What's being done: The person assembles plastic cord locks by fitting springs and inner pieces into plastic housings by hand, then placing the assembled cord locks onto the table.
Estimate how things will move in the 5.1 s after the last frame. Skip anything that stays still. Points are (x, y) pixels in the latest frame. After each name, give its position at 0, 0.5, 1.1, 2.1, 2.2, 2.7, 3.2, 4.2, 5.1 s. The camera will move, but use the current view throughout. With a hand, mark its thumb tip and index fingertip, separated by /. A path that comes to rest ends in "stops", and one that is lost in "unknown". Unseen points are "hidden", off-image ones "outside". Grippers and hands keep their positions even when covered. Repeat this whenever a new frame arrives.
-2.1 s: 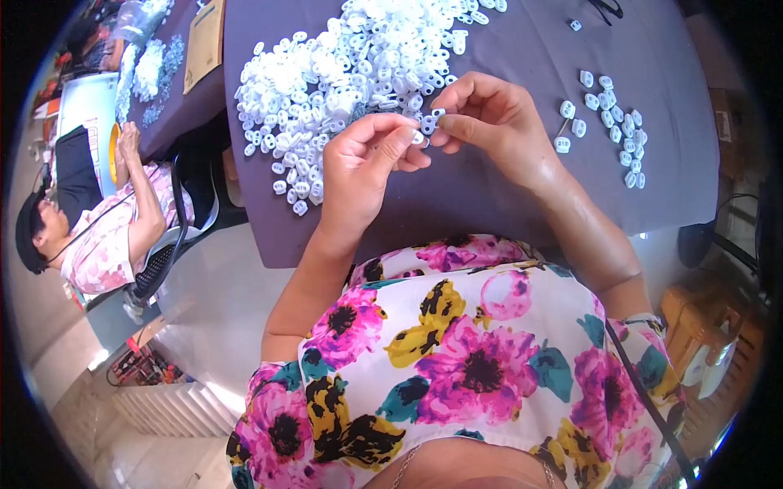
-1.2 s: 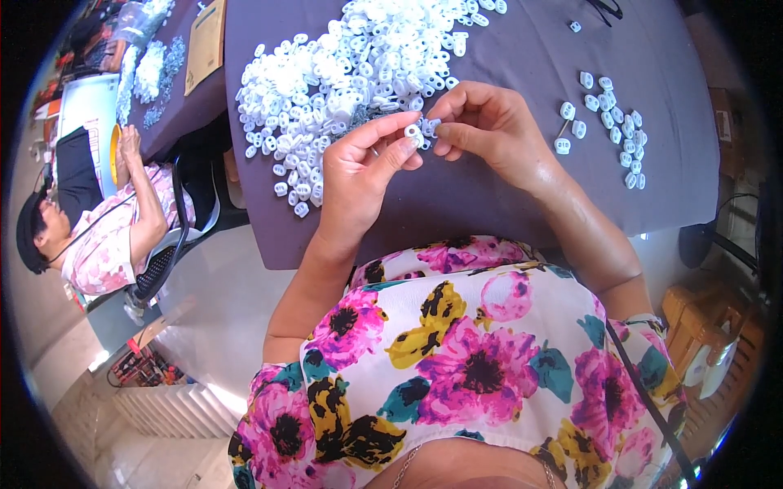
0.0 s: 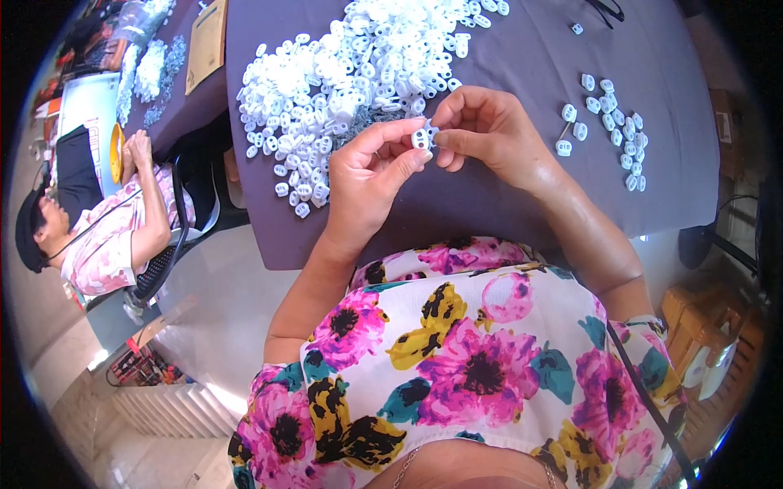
white plastic cord lock housing: (432, 133) (432, 139) (432, 145) (470, 209) (477, 213) (485, 185) (488, 184) hidden (574, 149)
white oval cord lock inner piece: (421, 139) (421, 142) (425, 146) (468, 208) (474, 212) (481, 184) (486, 183) hidden (575, 151)
left hand: (422, 155)/(419, 125) (423, 157)/(419, 126) (424, 159)/(426, 128) (462, 210)/(473, 176) (469, 214)/(480, 184) (476, 177)/(487, 152) (476, 184)/(487, 148) (413, 167)/(412, 153) (401, 161)/(401, 155)
right hand: (439, 135)/(435, 125) (439, 138)/(437, 132) (440, 144)/(438, 140) (463, 229)/(466, 209) (468, 230)/(470, 211) (475, 200)/(475, 181) (470, 203)/(471, 186) (469, 142)/(467, 132) (463, 144)/(458, 134)

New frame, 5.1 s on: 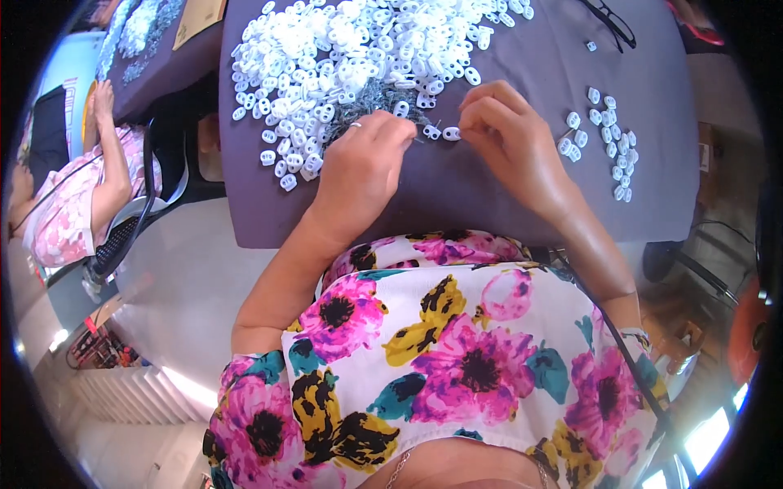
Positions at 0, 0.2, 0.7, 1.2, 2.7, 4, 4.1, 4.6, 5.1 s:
white plastic cord lock housing: (441, 120) (441, 120) (469, 162) (453, 146) (472, 168) (448, 148) stops
left hand: (404, 141)/(406, 134) (412, 143)/(416, 134) (397, 143)/(402, 135) (397, 143)/(405, 135) (411, 146)/(411, 140) (430, 146)/(438, 123) stops
right hand: (472, 132)/(470, 122) (497, 139)/(493, 125) (477, 162)/(480, 152) (487, 140)/(483, 124) (480, 171)/(484, 161) (456, 149)/(456, 132) (456, 149)/(456, 133) (455, 146)/(453, 133) (454, 143)/(452, 130)

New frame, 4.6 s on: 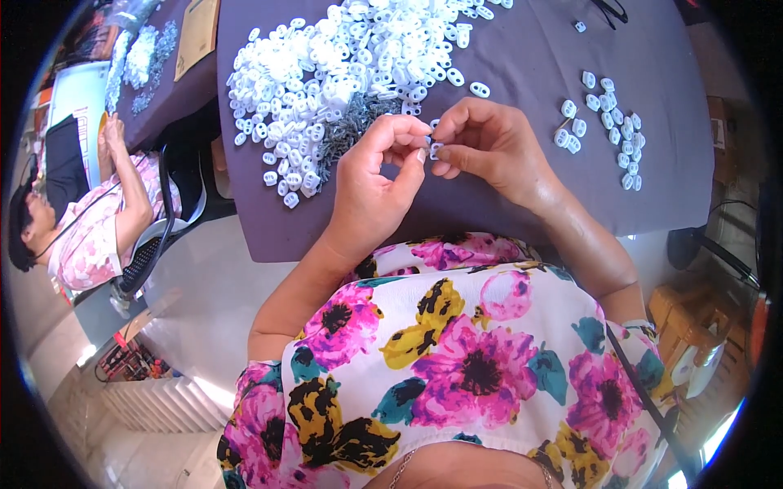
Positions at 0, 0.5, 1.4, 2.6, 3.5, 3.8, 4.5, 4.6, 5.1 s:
white plastic cord lock housing: (437, 152) (437, 149) hidden (437, 149) (435, 149) (438, 144) (437, 140) (441, 138) (444, 134)

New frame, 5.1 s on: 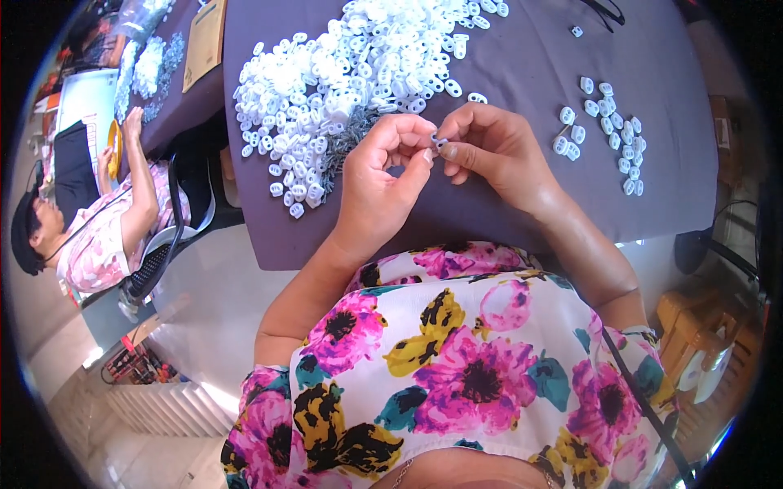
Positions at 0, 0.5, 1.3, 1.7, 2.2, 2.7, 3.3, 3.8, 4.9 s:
white plastic cord lock housing: (442, 144) (441, 146) (441, 148) (441, 147) (440, 150) (439, 149) (440, 157) (438, 161) (463, 119)
small metal spring: (434, 149) (434, 151) (435, 155) (435, 154) (434, 156) (434, 156) (438, 166) (434, 166) (450, 120)
left hand: (425, 152)/(427, 130) (426, 153)/(427, 128) (426, 157)/(429, 133) (425, 156)/(428, 134) (425, 158)/(430, 133) (425, 156)/(431, 130) (428, 162)/(437, 136) (426, 164)/(437, 139) (439, 137)/(444, 108)
right hand: (448, 148)/(443, 140) (450, 147)/(444, 137) (450, 151)/(445, 141) (451, 150)/(447, 140) (449, 152)/(445, 145) (449, 150)/(444, 145) (450, 161)/(447, 153) (449, 167)/(445, 159) (470, 125)/(464, 114)

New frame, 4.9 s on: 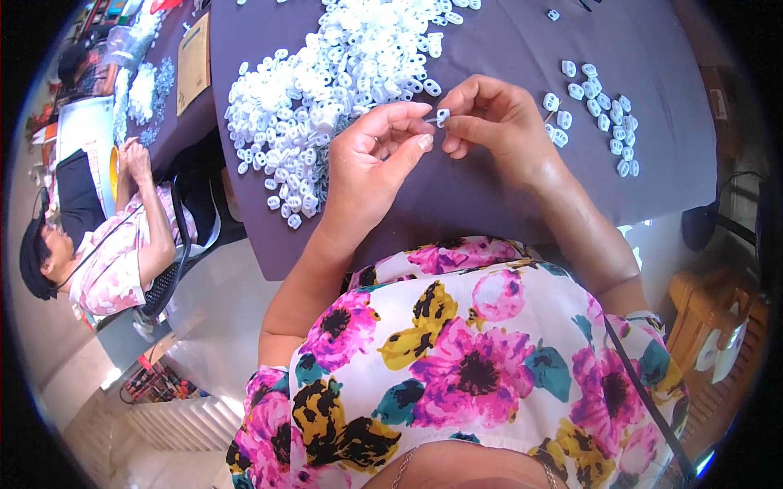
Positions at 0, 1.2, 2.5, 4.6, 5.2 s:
white plastic cord lock housing: (443, 117) (475, 82) hidden hidden (431, 134)
small metal spring: (431, 120) hidden hidden (423, 139) (425, 141)
left hand: (422, 138)/(424, 108) (373, 135)/(373, 121) (405, 147)/(399, 140) (420, 141)/(416, 128) (418, 141)/(417, 132)
right hand: (450, 123)/(444, 112) (484, 88)/(479, 76) unknown

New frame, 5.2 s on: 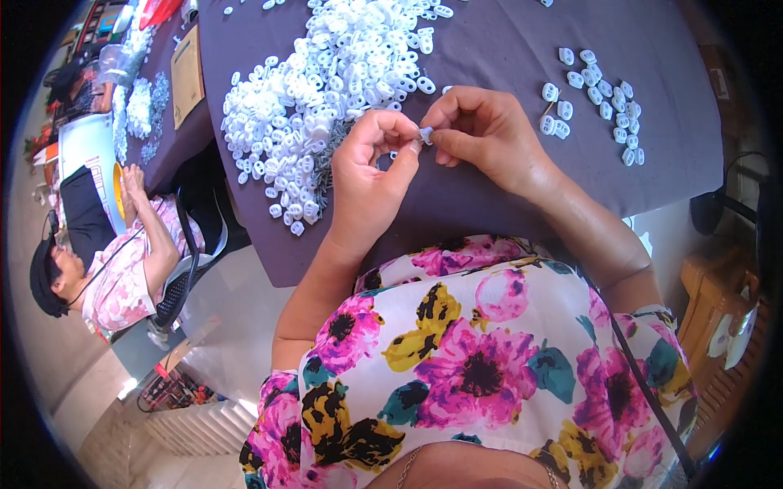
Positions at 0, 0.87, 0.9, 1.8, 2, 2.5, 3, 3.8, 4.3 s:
white plastic cord lock housing: (426, 134) (427, 137) (428, 136) (438, 114) (435, 114) (432, 124) (432, 123) (432, 127) (428, 132)
small metal spring: (421, 142) hidden hidden (428, 120) (426, 121) (423, 132) (424, 129) (424, 132) hidden
left hand: (414, 143)/(411, 133) (418, 144)/(417, 132) (418, 142)/(417, 131) (409, 140)/(409, 111) (411, 145)/(417, 125) (400, 136)/(404, 119) (419, 148)/(416, 117) stops
right hand: (436, 134)/(430, 130) (439, 144)/(437, 138) (439, 144)/(437, 138) (448, 114)/(441, 108) (447, 114)/(438, 109) (441, 123)/(433, 118) (441, 122)/(434, 116) (441, 126)/(434, 120) (438, 129)/(432, 125)

